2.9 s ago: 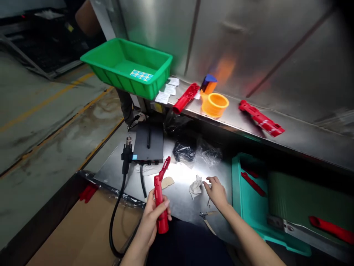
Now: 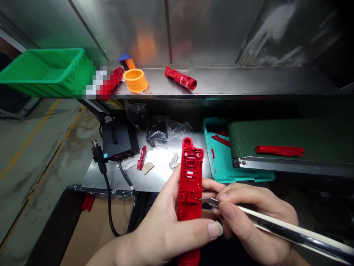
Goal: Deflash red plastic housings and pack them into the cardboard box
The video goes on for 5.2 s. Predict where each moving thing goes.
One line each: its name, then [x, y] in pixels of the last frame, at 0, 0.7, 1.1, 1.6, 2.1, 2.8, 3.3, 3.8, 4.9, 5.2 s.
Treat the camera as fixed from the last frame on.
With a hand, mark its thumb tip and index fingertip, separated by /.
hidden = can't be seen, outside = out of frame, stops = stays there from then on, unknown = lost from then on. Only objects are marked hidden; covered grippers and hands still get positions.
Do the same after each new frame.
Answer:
red plastic housing: [190, 199] [191, 197] [190, 198] [189, 198] [181, 174] [177, 176] [159, 195] [157, 199] [157, 198] [156, 188]
white-handled craft knife: [279, 228] [280, 224] [281, 225] [284, 227] [248, 224] [215, 232] [261, 239] [258, 236] stops
left hand: [226, 230]/[218, 187] [224, 223]/[221, 183] [230, 227]/[217, 180] [232, 224]/[219, 183] [216, 198]/[201, 181] [207, 197]/[190, 175] [199, 189]/[185, 183] [201, 185]/[187, 181] [197, 181]/[174, 172] [199, 185]/[188, 182]
right hand: [218, 207]/[218, 204] [217, 204]/[215, 207] [216, 205]/[214, 207] [218, 207]/[215, 210] [226, 257]/[214, 212] [197, 235]/[183, 212] [213, 214]/[209, 210] [213, 206]/[206, 209] [208, 206]/[202, 215] [210, 207]/[205, 210]

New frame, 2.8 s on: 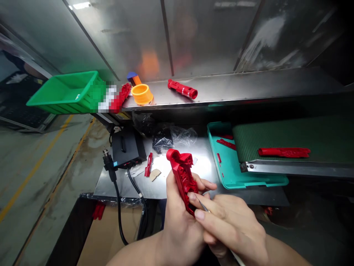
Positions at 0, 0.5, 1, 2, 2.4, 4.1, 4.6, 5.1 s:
red plastic housing: [184, 181] [168, 199] [167, 202] [166, 202] [165, 193] [253, 234] [239, 235] [233, 239]
white-handled craft knife: [221, 233] [267, 240] [265, 239] [263, 239] [262, 237] [201, 167] stops
orange air blow gun: hidden hidden hidden hidden hidden [282, 214] outside outside
left hand: [213, 200]/[196, 180] [205, 193]/[190, 187] [207, 189]/[191, 185] [203, 186]/[180, 177] [205, 189]/[193, 186] [266, 235]/[250, 213] [246, 246]/[239, 227] [228, 242]/[231, 232]
right hand: [205, 237]/[190, 215] [219, 216]/[213, 212] [218, 209]/[212, 212] [214, 209]/[208, 218] [216, 210]/[211, 212] [260, 202]/[261, 198] outside outside

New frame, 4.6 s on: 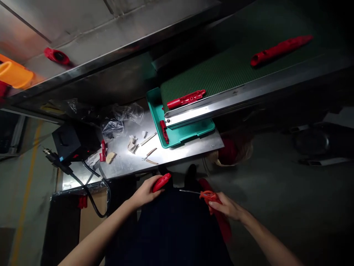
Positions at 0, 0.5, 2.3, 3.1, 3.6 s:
red plastic housing: [161, 183] [163, 187] [149, 177] [69, 175] [27, 173]
orange air blow gun: [209, 197] [209, 191] hidden [188, 161] hidden
left hand: [163, 188]/[165, 177] [156, 191]/[163, 183] [159, 170]/[157, 170] [61, 168]/[78, 163] [15, 171]/[38, 162]
right hand: [210, 203]/[206, 204] [209, 196]/[216, 203] unknown

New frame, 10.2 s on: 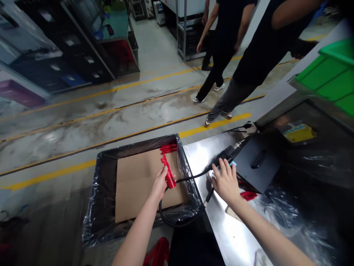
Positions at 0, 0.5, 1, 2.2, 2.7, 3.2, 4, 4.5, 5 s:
red plastic housing: [168, 172] [171, 158] [173, 149] hidden hidden hidden hidden hidden hidden
red plastic housing: [248, 196] [248, 196] [248, 196] [257, 207] hidden hidden hidden hidden hidden

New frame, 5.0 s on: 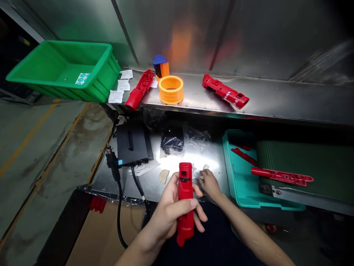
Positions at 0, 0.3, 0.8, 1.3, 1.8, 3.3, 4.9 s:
red plastic housing: [185, 203] [186, 195] [185, 192] [189, 223] [202, 232] [218, 249] outside
beige-handled cutting pliers: [204, 196] [204, 196] [204, 196] [204, 196] [210, 193] [228, 244] [208, 183]
left hand: [200, 199]/[192, 183] [197, 191]/[189, 176] [195, 187]/[183, 172] [198, 207]/[186, 188] [211, 216]/[196, 199] [234, 243]/[223, 209] unknown
right hand: [196, 175]/[198, 172] [200, 175]/[201, 171] [234, 169]/[236, 165] [206, 181]/[207, 175] [206, 196]/[207, 193] [228, 243]/[228, 262] [314, 256]/[303, 251]

